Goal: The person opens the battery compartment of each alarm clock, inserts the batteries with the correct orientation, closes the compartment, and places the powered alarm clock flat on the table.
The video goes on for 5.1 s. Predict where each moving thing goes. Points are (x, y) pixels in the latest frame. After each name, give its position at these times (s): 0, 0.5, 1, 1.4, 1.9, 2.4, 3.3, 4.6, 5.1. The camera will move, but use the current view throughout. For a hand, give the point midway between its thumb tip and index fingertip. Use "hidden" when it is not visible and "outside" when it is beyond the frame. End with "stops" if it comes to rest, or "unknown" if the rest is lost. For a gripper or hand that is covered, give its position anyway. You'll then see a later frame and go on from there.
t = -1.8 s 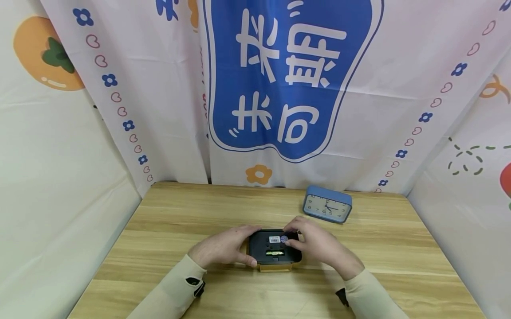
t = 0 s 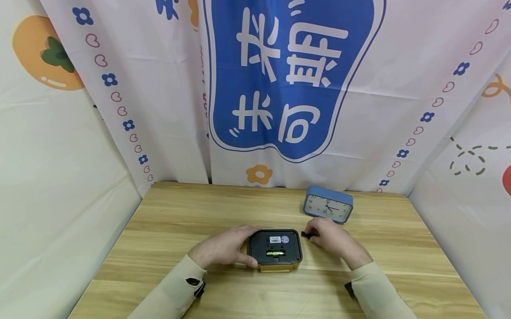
black battery cover: (308, 235) (307, 235) (307, 234) (305, 232) (306, 229) (302, 228) (286, 236) (273, 253) (273, 253)
right hand: (300, 237) (300, 236) (301, 236) (300, 233) (302, 229) (298, 228) (284, 237) (271, 257) (271, 257)

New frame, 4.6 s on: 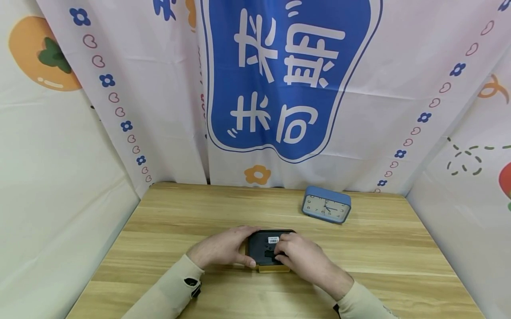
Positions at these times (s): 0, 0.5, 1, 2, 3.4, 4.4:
black battery cover: (271, 253) (271, 253) (271, 254) (270, 254) (271, 255) (275, 267)
right hand: (269, 257) (269, 257) (270, 253) (269, 254) (270, 256) (274, 241)

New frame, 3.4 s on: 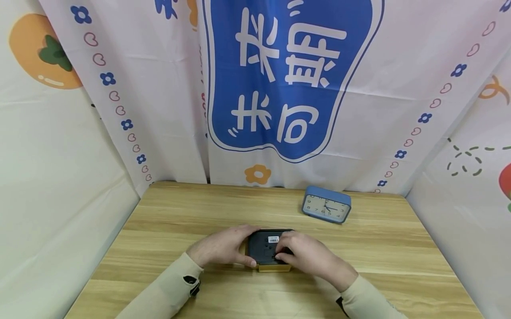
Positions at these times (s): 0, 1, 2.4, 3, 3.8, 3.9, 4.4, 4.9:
yellow alarm clock: (272, 250) (277, 258) (279, 233) (276, 224) (269, 218) (269, 218) (266, 212) (267, 210)
black battery cover: (271, 254) (275, 266) (277, 245) hidden hidden hidden hidden hidden
left hand: (252, 245) (256, 252) (251, 227) (249, 227) (245, 226) (246, 227) (249, 229) (256, 232)
right hand: (270, 255) (274, 241) (277, 226) (279, 218) (286, 209) (287, 207) (287, 207) (281, 209)

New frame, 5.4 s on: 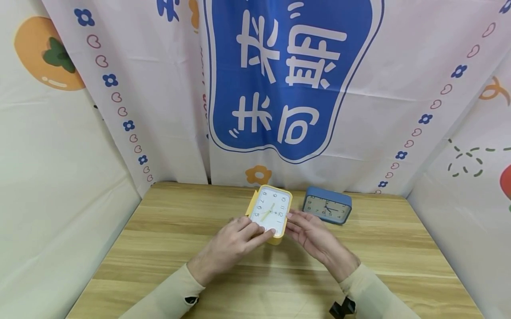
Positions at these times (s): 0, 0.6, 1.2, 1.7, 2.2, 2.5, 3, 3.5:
yellow alarm clock: (270, 213) (276, 213) (276, 218) (274, 224) (274, 228) (273, 226) (266, 214) (254, 205)
left hand: (259, 234) (261, 237) (254, 217) (257, 205) (258, 209) (256, 210) (242, 202) (228, 196)
right hand: (279, 212) (286, 211) (284, 211) (278, 217) (275, 223) (274, 222) (281, 213) (287, 212)

